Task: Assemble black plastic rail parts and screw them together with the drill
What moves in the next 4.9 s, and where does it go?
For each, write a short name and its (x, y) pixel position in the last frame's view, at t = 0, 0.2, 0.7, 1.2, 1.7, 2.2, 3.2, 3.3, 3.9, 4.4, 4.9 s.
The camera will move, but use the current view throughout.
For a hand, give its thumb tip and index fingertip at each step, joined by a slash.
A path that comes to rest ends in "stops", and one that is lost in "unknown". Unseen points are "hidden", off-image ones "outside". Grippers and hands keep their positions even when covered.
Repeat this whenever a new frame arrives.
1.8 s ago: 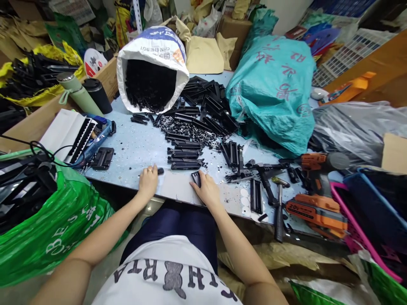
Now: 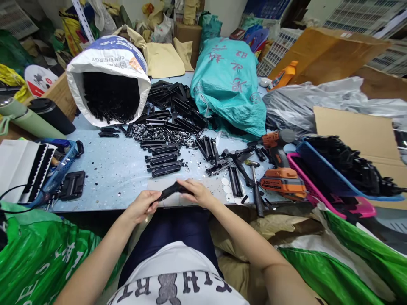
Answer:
black plastic channel rail: (174, 188) (192, 193) (210, 186) (223, 166) (186, 180) (179, 180) (175, 179) (175, 179) (178, 193) (170, 190) (169, 189)
short black plastic lever: (109, 135) (109, 135) (109, 135) (105, 140) (109, 155) (137, 169) (170, 174) (171, 174) (165, 182) (150, 191) (147, 193)
long forked black plastic arm: hidden hidden hidden hidden hidden hidden hidden hidden (243, 159) (185, 198) (182, 192)
left hand: (166, 194)/(162, 203) (153, 197)/(147, 206) (163, 178)/(163, 173) (100, 143)/(103, 142) (108, 158)/(104, 157) (140, 170)/(135, 170) (169, 180)/(171, 169) (169, 179)/(172, 168) (173, 192)/(182, 188) (178, 196)/(179, 184) (178, 198)/(175, 188)
right hand: (180, 197)/(174, 181) (198, 197)/(194, 183) (209, 191)/(211, 178) (216, 170)/(225, 160) (184, 184)/(185, 173) (176, 186)/(176, 174) (176, 182)/(173, 167) (174, 184)/(172, 168) (235, 160)/(240, 160) (189, 201)/(192, 197) (186, 194)/(188, 190)

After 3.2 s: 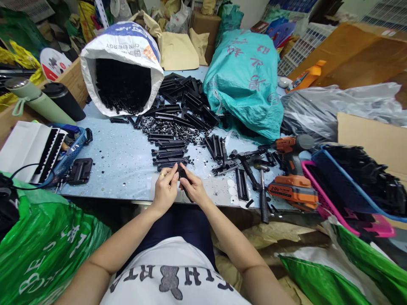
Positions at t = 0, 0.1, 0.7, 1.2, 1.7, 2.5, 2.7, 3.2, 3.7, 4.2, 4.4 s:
black plastic channel rail: (182, 175) (182, 175) (184, 190) (175, 186) stops
short black plastic lever: (177, 169) (178, 170) (171, 177) (155, 185) (152, 186) (167, 195) stops
long forked black plastic arm: hidden hidden (253, 162) (189, 195) (187, 189) (200, 190) stops
left hand: (176, 176)/(179, 165) (176, 175)/(180, 164) (178, 188)/(187, 185) (183, 193)/(184, 181) (182, 194)/(181, 184) (191, 147)/(192, 146) (162, 169)/(165, 170) (152, 184)/(158, 187) (159, 185)/(161, 182) (158, 186)/(162, 182) (164, 187)/(166, 181)
right hand: (182, 179)/(180, 163) (181, 181)/(180, 164) (245, 163)/(250, 163) (193, 199)/(196, 195) (191, 191)/(193, 188) (205, 147)/(203, 149) (201, 157)/(196, 154) (196, 167)/(196, 166) (187, 180)/(190, 181) (192, 193)/(187, 182) (191, 194)/(187, 181)

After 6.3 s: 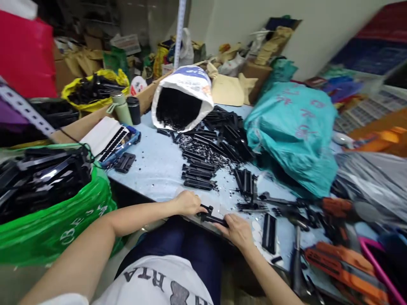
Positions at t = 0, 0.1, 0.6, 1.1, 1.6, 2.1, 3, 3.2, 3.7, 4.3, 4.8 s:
black plastic channel rail: (204, 209) (206, 221) (198, 207) (190, 178) stops
long forked black plastic arm: (218, 221) (220, 231) (218, 237) hidden hidden hidden hidden hidden hidden hidden hidden
black plastic channel rail: hidden hidden hidden hidden (225, 142) (210, 189) (198, 198) (203, 205) (212, 195) (204, 207) (199, 199)
short black plastic lever: hidden hidden (169, 131) (169, 131) (166, 129) (170, 139) (187, 198) (199, 192) (209, 193) (195, 191) (186, 193)
long forked black plastic arm: hidden hidden hidden hidden hidden hidden (285, 202) (285, 202) (285, 202) (285, 202) (281, 192)
left hand: (207, 213)/(196, 205) (210, 220)/(197, 213) (213, 223)/(217, 209) (197, 190)/(201, 181) (175, 132)/(170, 130) (170, 143)/(166, 140) (185, 201)/(187, 195) (194, 196)/(199, 189) (204, 198)/(209, 189) (196, 202)/(204, 191) (195, 202)/(199, 197)
right hand: (218, 224)/(228, 226) (227, 233)/(231, 235) (211, 202)/(200, 194) (205, 155)/(207, 148) (225, 148)/(227, 149) (208, 193)/(204, 184) (197, 204)/(197, 192) (204, 197)/(201, 186) (211, 202)/(209, 187) (218, 192)/(219, 182) (276, 195)/(276, 194)

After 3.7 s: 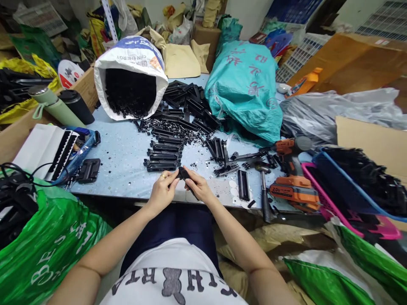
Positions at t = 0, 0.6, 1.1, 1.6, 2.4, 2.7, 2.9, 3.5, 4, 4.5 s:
black plastic channel rail: (184, 175) (181, 188) (176, 182) (177, 186) stops
short black plastic lever: (179, 175) (168, 176) (162, 180) (156, 184) (153, 186) (168, 194) stops
long forked black plastic arm: (246, 157) (246, 157) (244, 149) (191, 194) (189, 190) (197, 192) (197, 192) (201, 192) stops
left hand: (177, 180)/(180, 170) (174, 185)/(179, 172) (174, 185)/(177, 179) (188, 199)/(184, 184) (184, 197)/(181, 186) (195, 168)/(197, 160) (192, 140)/(196, 139) (165, 160)/(165, 159) (163, 181)/(165, 179) (161, 184)/(165, 182)
right hand: (185, 181)/(181, 167) (192, 168)/(191, 159) (241, 153)/(241, 152) (189, 198)/(193, 194) (190, 193)/(191, 189) (195, 195)/(197, 190) (197, 191)/(197, 184) (201, 150)/(199, 147) (193, 184)/(193, 183) (190, 189)/(188, 187)

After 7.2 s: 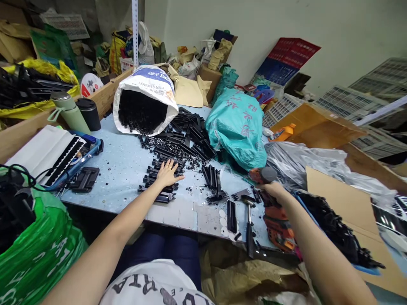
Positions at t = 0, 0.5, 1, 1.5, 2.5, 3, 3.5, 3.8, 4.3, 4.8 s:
orange and black cordless drill: hidden (186, 147) (179, 145) (173, 153) (201, 181) (215, 194) (192, 201) (192, 201) (192, 201) (188, 204)
left hand: (184, 177)/(178, 164) (185, 181)/(179, 166) (185, 180)/(179, 166) (180, 188)/(173, 174) (176, 188)/(173, 179) (168, 189)/(171, 181) (209, 249)/(212, 236) (190, 226)/(205, 229) (188, 234)/(194, 239) (139, 287)/(146, 273)

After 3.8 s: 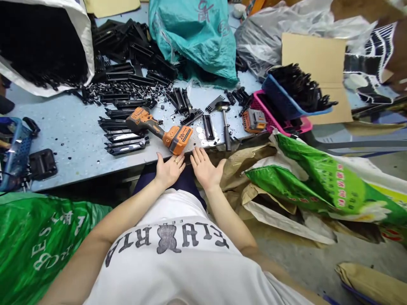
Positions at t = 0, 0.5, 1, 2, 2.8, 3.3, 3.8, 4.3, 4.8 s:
orange and black cordless drill: (158, 130) (158, 130) (151, 134) (164, 130) (171, 105) (118, 113) (117, 114) (149, 72) (161, 73)
left hand: (164, 153)/(183, 148) (165, 159)/(176, 161) (133, 210)/(137, 200) (111, 146)/(105, 140) (108, 153)/(111, 154) (148, 156)/(133, 140) (146, 157)/(131, 140) (127, 126)/(120, 116) (126, 117)/(126, 108)
right hand: (223, 155)/(199, 146) (190, 120)/(187, 113) (121, 132)/(119, 124) (147, 133)/(149, 119) (148, 115)/(151, 109) (100, 135)/(102, 130) (103, 136)/(103, 131) (129, 89)/(133, 84) (146, 84)/(149, 82)

